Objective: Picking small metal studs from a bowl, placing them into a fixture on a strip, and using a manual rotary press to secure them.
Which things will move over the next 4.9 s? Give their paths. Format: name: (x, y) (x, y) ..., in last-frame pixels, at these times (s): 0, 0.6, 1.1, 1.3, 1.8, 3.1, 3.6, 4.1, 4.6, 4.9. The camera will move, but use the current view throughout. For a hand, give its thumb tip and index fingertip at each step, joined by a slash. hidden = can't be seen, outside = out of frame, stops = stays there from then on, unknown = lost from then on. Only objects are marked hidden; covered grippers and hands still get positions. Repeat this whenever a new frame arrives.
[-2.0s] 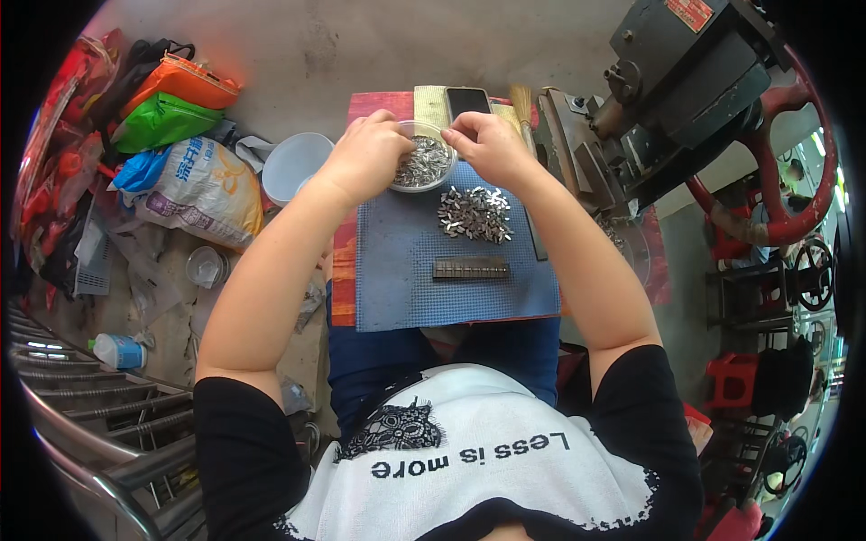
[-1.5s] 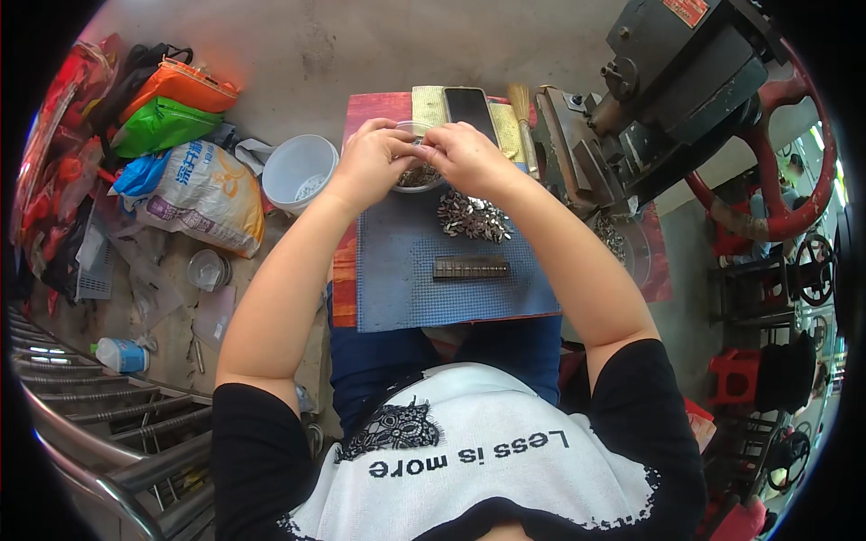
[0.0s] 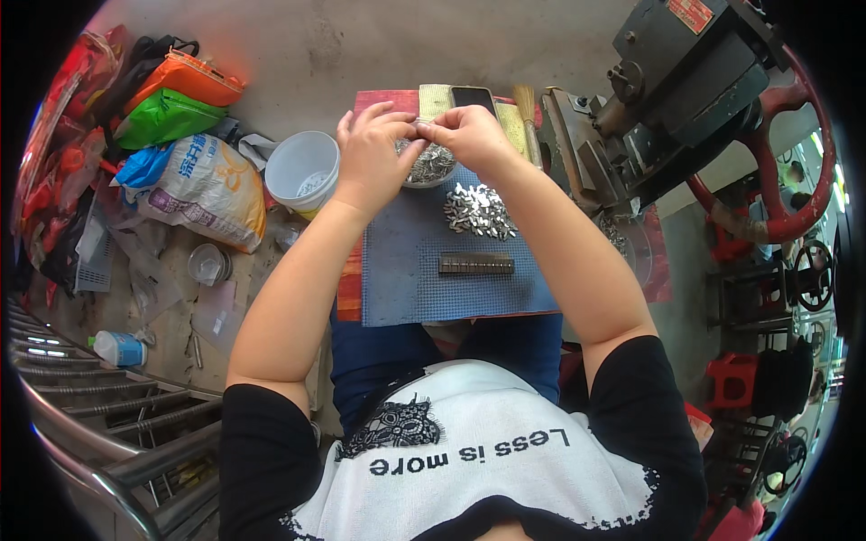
dark slotted metal fixture bar: (476, 264) (476, 264) (455, 261) (458, 260) (455, 260) (467, 261) (474, 261) (479, 267) (477, 262) (471, 267)
flat gray metal cover strip: (527, 226) (527, 226) (527, 226) (527, 226) (527, 226) (527, 226) (527, 226) (533, 221) (537, 218) (481, 264)
left hand: (426, 148)/(411, 137) (431, 246)/(420, 240) (451, 272)/(433, 257) (450, 272)/(435, 262) (448, 271)/(433, 258) (448, 271)/(432, 261) (447, 271)/(431, 262) (449, 274)/(436, 263) (441, 263)/(429, 254) (435, 256)/(433, 255)
right hand: (417, 129)/(422, 136) (446, 249)/(453, 243) (449, 255)/(454, 246) (459, 255)/(462, 247) (450, 253)/(458, 245) (481, 258)/(485, 247) (510, 257)/(510, 248) (447, 152)/(456, 153) (536, 227)/(546, 222) (496, 267)/(494, 248)

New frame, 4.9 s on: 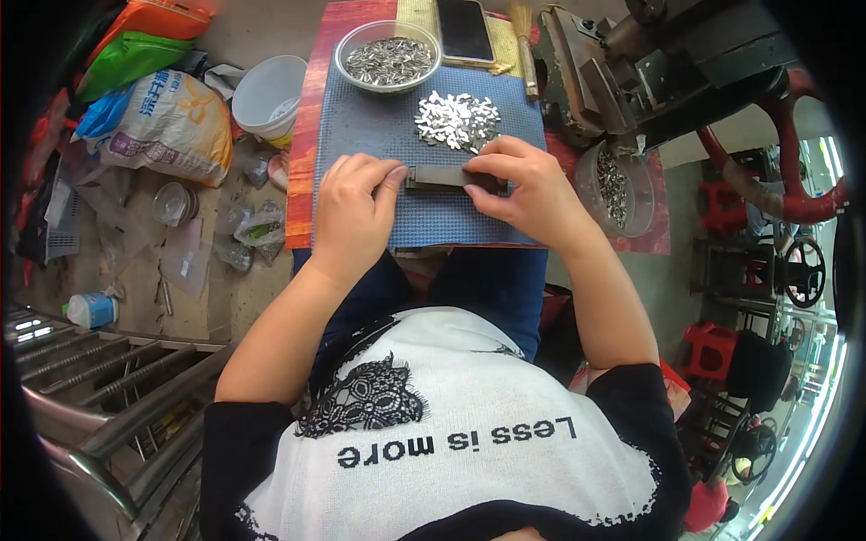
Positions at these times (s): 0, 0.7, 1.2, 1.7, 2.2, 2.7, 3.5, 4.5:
dark slotted metal fixture bar: (444, 187) (448, 189) (601, 93) (600, 97) (606, 95) (594, 77) (612, 100) (652, 174)
flat gray metal cover strip: (453, 176) (455, 183) (624, 89) (620, 93) (628, 91) (612, 73) (631, 97) (543, 146)
red press handwheel: (774, 143) (774, 143) (774, 143) (774, 143) (787, 131) (785, 133) (786, 134) (778, 142)
left hand: (402, 173)/(399, 172) (414, 193)/(409, 170) (611, 141)/(582, 40) (613, 145)/(585, 39) (614, 143)/(579, 35) (604, 106)/(572, 10) (612, 147)/(578, 31) (521, 178)/(517, 106)
right hand: (475, 189)/(473, 166) (475, 202)/(478, 182) (616, 105)/(626, 104) (622, 91)/(615, 98) (750, 173)/(752, 182) (807, 180)/(808, 187) (754, 173)/(754, 180) (659, 167)/(635, 168)

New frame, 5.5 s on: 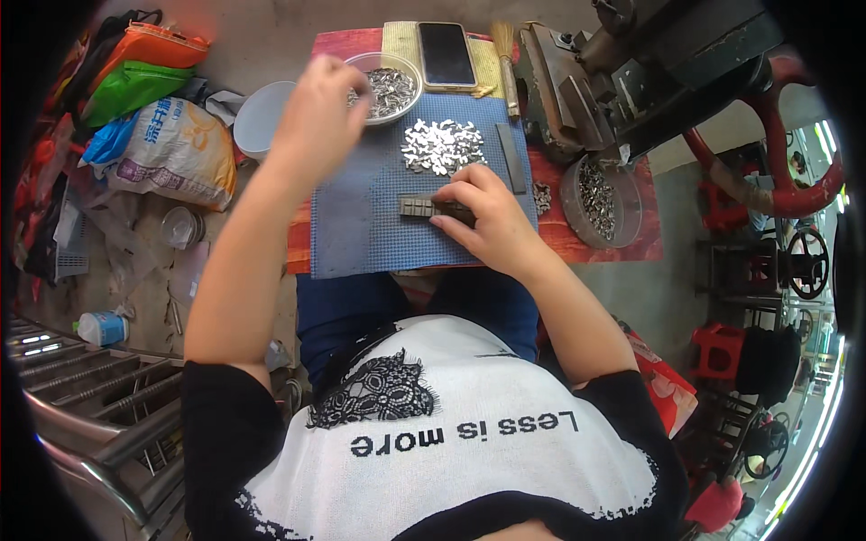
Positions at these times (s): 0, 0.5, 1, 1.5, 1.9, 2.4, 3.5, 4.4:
left hand: (366, 108)/(362, 102) (408, 164)/(409, 158) (414, 170)/(410, 160) (400, 208)/(399, 198) (418, 220)/(413, 199) (453, 176)/(456, 163) (407, 208)/(407, 198) (419, 173)/(412, 163)
right hand: (440, 220)/(442, 197) (457, 178)/(458, 168) (482, 211)/(482, 202) (484, 191)/(483, 182) (482, 183)/(481, 174) (483, 192)/(481, 180) (472, 177)/(475, 170) (464, 196)/(465, 190)

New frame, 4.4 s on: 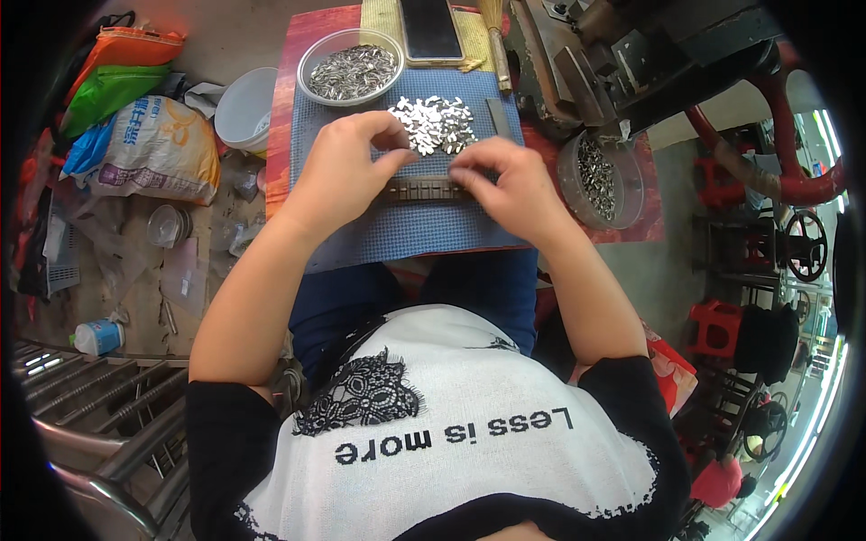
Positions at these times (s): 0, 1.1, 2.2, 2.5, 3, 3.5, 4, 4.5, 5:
left hand: (406, 153)/(399, 143) (418, 151)/(415, 141) (406, 160)/(409, 147) (401, 174)/(396, 164) (403, 196)/(398, 180) (390, 186)/(382, 158) (358, 85)/(369, 67) (364, 78)/(364, 67) (354, 69)/(358, 55)
right hand: (456, 177)/(457, 170) (456, 153)/(456, 143) (436, 193)/(437, 182) (431, 182)/(434, 170) (435, 196)/(434, 185) (444, 181)/(467, 174) (453, 165)/(467, 162) (358, 61)/(375, 68) (343, 55)/(358, 56)

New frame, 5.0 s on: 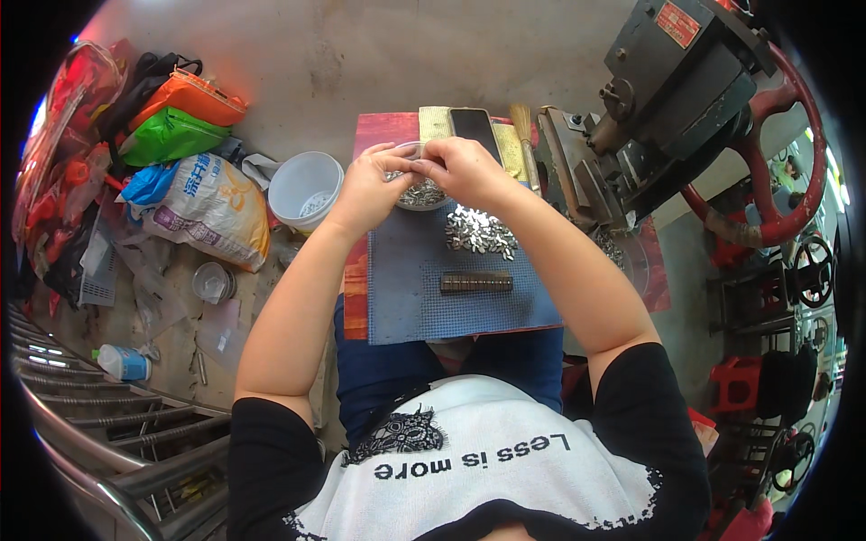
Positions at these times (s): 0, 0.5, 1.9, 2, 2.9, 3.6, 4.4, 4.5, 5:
dark slotted metal fixture bar: (476, 283) (476, 283) (455, 284) (454, 280) (468, 281) stops
flat gray metal cover strip: (533, 233) (533, 233) (533, 233) (533, 233) (533, 233) (533, 233) (528, 232) (503, 259) (474, 283)
left hand: (421, 179)/(423, 165) (421, 176)/(414, 166) (450, 289)/(435, 276) (451, 290)/(437, 277) (448, 289)/(434, 279) (447, 290)/(433, 280) (444, 286)/(433, 275) (441, 280)/(434, 274) (447, 279)/(441, 276)
right hand: (414, 166)/(423, 167) (411, 159)/(418, 165) (445, 274)/(452, 263) (452, 274)/(458, 263) (482, 278)/(484, 268) (502, 262)/(507, 257) (529, 247)/(538, 239) (516, 262)/(518, 246) (492, 292)/(488, 274)

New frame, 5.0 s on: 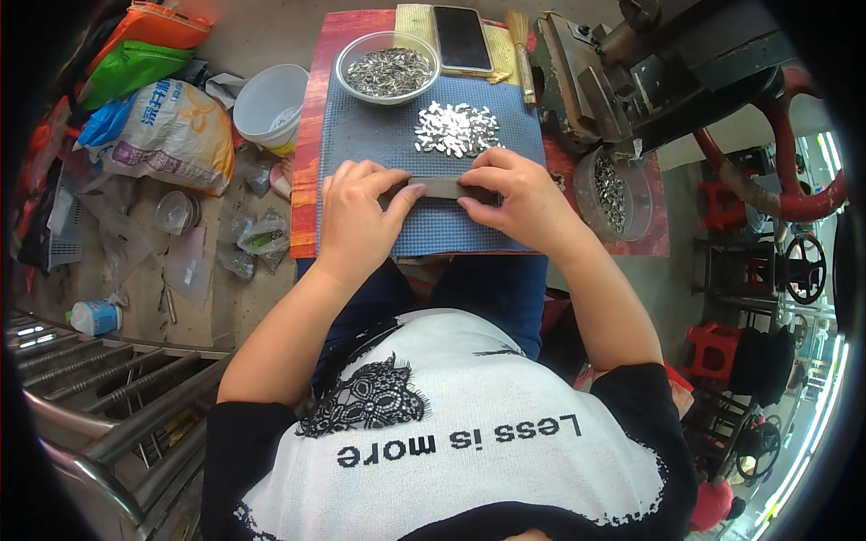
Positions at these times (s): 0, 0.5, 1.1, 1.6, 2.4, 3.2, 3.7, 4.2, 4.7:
dark slotted metal fixture bar: (444, 195) (507, 163) (593, 98) (599, 104) (588, 78) (612, 105) (618, 187) (641, 177) (446, 191)
flat gray metal cover strip: (444, 187) (536, 151) (622, 92) (628, 99) (606, 74) (632, 103) (644, 178) (524, 143) (526, 127)
left hand: (414, 186)/(407, 183) (477, 171)/(464, 126) (604, 148)/(583, 45) (607, 153)/(574, 42) (603, 114)/(566, 15) (619, 155)/(597, 33) (612, 215)/(648, 108) (512, 170)/(507, 106) (420, 198)/(413, 174)
right hand: (468, 204)/(464, 183) (530, 175)/(536, 159) (610, 110)/(615, 108) (658, 114)/(666, 124) (811, 178)/(818, 187) (746, 175)/(750, 186) (629, 187)/(629, 186) (645, 170)/(624, 168) (467, 176)/(478, 152)

